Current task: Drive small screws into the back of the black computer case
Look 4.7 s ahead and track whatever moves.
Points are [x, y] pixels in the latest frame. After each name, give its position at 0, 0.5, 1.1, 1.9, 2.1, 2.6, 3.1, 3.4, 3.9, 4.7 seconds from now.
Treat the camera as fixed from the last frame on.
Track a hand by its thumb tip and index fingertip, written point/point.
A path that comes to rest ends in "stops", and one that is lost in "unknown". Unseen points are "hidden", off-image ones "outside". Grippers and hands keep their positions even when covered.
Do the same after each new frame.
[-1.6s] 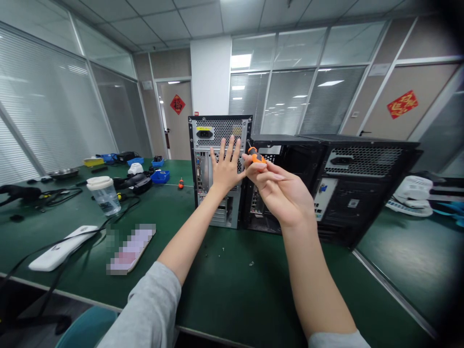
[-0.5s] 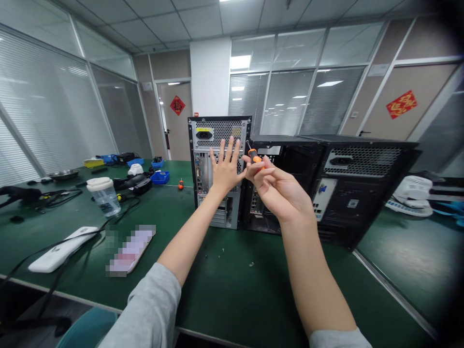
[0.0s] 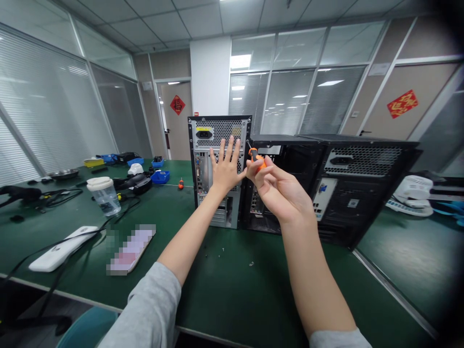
right hand: [264, 161]/[259, 150] [261, 162]/[257, 153] [262, 164]/[255, 148] [260, 170]/[256, 145] [259, 171]/[256, 144] [260, 171]/[255, 147] [269, 158]/[259, 148] [266, 158]/[254, 146] [263, 158]/[258, 149] [264, 161]/[259, 154]

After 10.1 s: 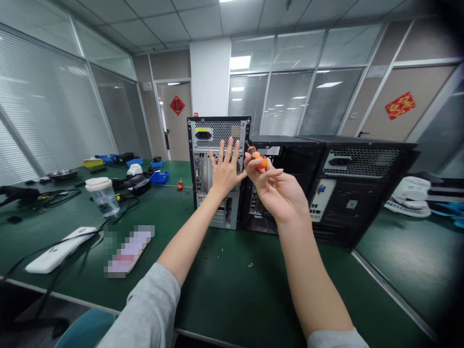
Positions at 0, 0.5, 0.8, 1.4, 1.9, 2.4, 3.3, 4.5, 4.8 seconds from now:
right hand: [260, 166]/[257, 145] [258, 162]/[256, 147] [257, 164]/[256, 148] [260, 162]/[256, 152] [273, 150]/[260, 151] [258, 154]/[256, 154] [256, 157]/[251, 156] [259, 160]/[256, 154] [258, 161]/[254, 153]

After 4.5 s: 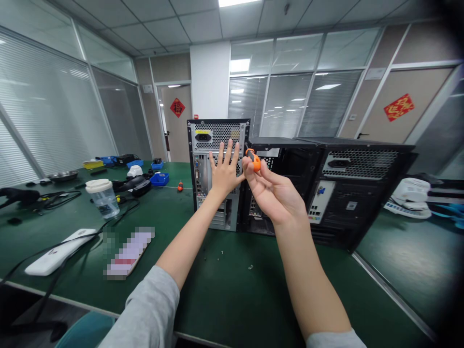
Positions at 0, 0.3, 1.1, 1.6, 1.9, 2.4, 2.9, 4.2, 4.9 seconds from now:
right hand: [259, 162]/[255, 156] [257, 163]/[254, 155] [257, 164]/[250, 146] [255, 164]/[252, 147] [254, 164]/[249, 148] [257, 157]/[256, 156] [256, 154]/[252, 154] [254, 155]/[252, 158] [254, 159]/[248, 155]

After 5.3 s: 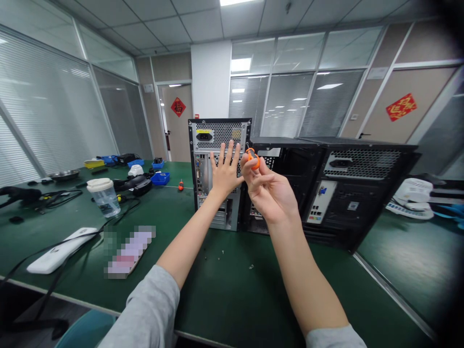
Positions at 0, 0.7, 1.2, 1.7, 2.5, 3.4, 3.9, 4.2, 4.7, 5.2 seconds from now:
right hand: [256, 159]/[248, 154] [253, 160]/[243, 152] [256, 164]/[246, 157] [266, 156]/[250, 152] [246, 159]/[248, 161] [247, 161]/[246, 159] [250, 160]/[244, 153] [251, 159]/[244, 148] [259, 158]/[255, 154] [254, 144]/[252, 148]

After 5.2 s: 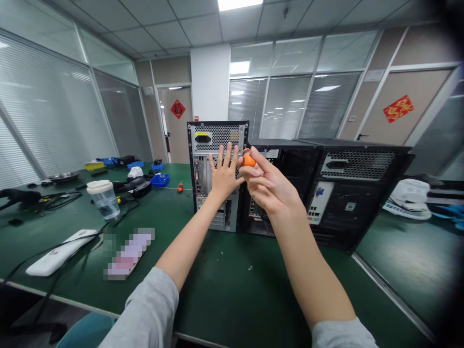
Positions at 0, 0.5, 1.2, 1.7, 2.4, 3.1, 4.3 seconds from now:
right hand: [251, 147]/[249, 150] [246, 143]/[245, 149] [247, 148]/[247, 146] [248, 147]/[248, 147] [251, 149]/[248, 148] [249, 151]/[237, 139] [250, 155]/[243, 143]

